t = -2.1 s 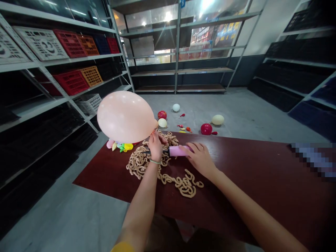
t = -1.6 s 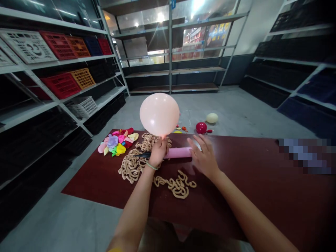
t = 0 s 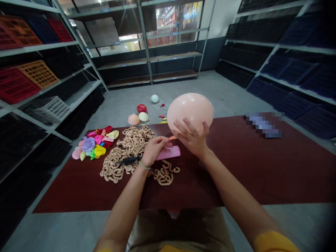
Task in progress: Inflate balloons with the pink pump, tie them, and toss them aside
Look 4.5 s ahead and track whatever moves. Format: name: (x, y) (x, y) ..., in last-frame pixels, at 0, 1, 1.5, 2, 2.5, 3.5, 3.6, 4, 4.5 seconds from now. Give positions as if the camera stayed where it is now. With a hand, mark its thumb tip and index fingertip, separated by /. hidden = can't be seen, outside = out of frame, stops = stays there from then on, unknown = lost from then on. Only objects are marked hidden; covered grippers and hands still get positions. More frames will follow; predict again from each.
peach balloon: (190, 115) (162, 115) (171, 118) (181, 125) (185, 122) (172, 118) (166, 117) (157, 108) (173, 121)
short beige string: (175, 169) (175, 169) (186, 154) (175, 126) (169, 128) (160, 131) stops
left hand: (170, 139)/(170, 142) (163, 136)/(162, 137) (162, 135)/(162, 136) (163, 136)/(163, 137) (163, 137)/(164, 137) (156, 132)/(157, 133) stops
right hand: (179, 137)/(170, 131) (177, 174)/(175, 169) (188, 149)/(187, 151) (180, 114)/(178, 116) unknown

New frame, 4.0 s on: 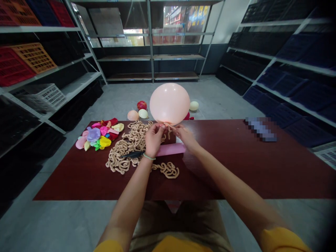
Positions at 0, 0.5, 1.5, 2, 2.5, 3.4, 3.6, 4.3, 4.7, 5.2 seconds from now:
peach balloon: (170, 104) (183, 117) (187, 130) (190, 132) (201, 133) (190, 126) (191, 127) (185, 127) (178, 118) (192, 124)
short beige string: (169, 127) (170, 127) (173, 126) (172, 126) (170, 135) (169, 127) (170, 129) (172, 124) (175, 126) (169, 128)
left hand: (164, 126)/(165, 127) (164, 127)/(164, 129) (173, 133)/(175, 133) (175, 132)/(176, 138) (178, 136)/(177, 143) (173, 130)/(174, 138) (175, 133)/(175, 139) (168, 126)/(170, 135) (169, 128)/(169, 130) (173, 130)/(171, 133)
right hand: (175, 128)/(172, 128) (177, 126)/(176, 127) (177, 115)/(176, 116) (172, 123)/(170, 117) unknown

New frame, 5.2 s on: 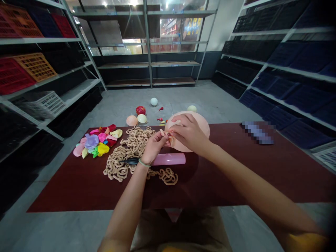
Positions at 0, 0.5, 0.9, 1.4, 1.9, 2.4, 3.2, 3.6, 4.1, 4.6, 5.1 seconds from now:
peach balloon: (189, 130) (183, 131) (175, 129) (176, 130) (177, 127) (177, 127) (173, 123) (171, 110) (182, 116) (180, 114) (160, 122)
short beige string: (166, 134) (161, 133) (162, 136) (164, 137) (168, 137) (169, 136) (172, 135) (169, 139) (175, 146) (174, 145) hidden
left hand: (170, 136)/(168, 139) (166, 134)/(165, 134) (161, 134)/(161, 135) (165, 135)/(162, 138) (168, 135)/(166, 140) (169, 135)/(168, 138) (170, 136)/(170, 137) (170, 138)/(170, 140) (175, 147)/(177, 147) (163, 134)/(160, 122) (148, 128)/(150, 126)
right hand: (173, 131)/(170, 134) (168, 134)/(169, 136) (167, 133)/(166, 134) (168, 134)/(168, 136) (175, 132)/(174, 132) (178, 132)/(172, 127) (182, 134)/(179, 133) (182, 132)/(193, 117) (183, 133)/(199, 120) (180, 134)/(199, 119) (179, 128)/(179, 127)

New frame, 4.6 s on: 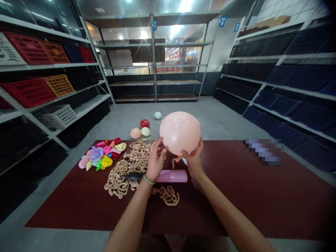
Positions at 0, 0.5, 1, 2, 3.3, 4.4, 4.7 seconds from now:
lavender balloon: (97, 153) (97, 153) (97, 153) (94, 153) (171, 157) (149, 146) (136, 144)
left hand: (165, 150)/(162, 138) (151, 143)/(153, 141) (151, 145)/(153, 143) (99, 155)/(101, 156) (162, 151)/(161, 150) (150, 146)/(151, 144) (135, 143)/(138, 140)
right hand: (181, 150)/(200, 136) (180, 144)/(181, 143) (174, 162)/(172, 160) (136, 176)/(133, 179) (178, 156)/(177, 155) (166, 184)/(164, 174) (172, 179)/(169, 170)

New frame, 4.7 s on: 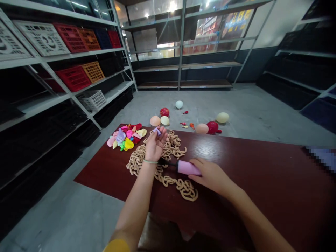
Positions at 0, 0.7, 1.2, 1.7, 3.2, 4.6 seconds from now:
pink hand pump: (186, 168) (193, 157) (195, 157) (194, 156) (184, 152) (180, 159)
lavender balloon: (157, 132) (149, 130) (150, 131) (154, 131) (151, 126) (152, 126)
left hand: (156, 131)/(159, 128) (152, 129)/(153, 127) (154, 130)/(154, 127) (158, 130)/(158, 129) (160, 132)/(162, 136) (162, 134)/(161, 138)
right hand: (191, 174)/(190, 164) (197, 163)/(195, 148) (198, 162)/(196, 148) (196, 162)/(196, 149) (187, 160)/(187, 148) (184, 171)/(178, 153)

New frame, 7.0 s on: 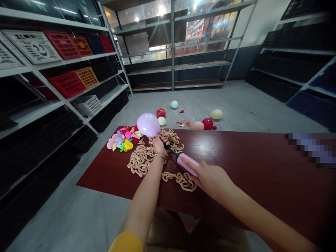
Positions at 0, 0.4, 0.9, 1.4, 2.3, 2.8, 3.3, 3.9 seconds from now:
pink hand pump: (186, 163) (174, 152) (185, 162) (192, 165) (188, 162) (192, 165) (178, 156) (176, 155)
right hand: (191, 175)/(182, 157) (178, 163)/(171, 147) (191, 172)/(181, 156) (198, 177)/(188, 159) (194, 172)/(184, 154) (197, 177)/(189, 158) (181, 167)/(176, 149) (178, 167)/(174, 148)

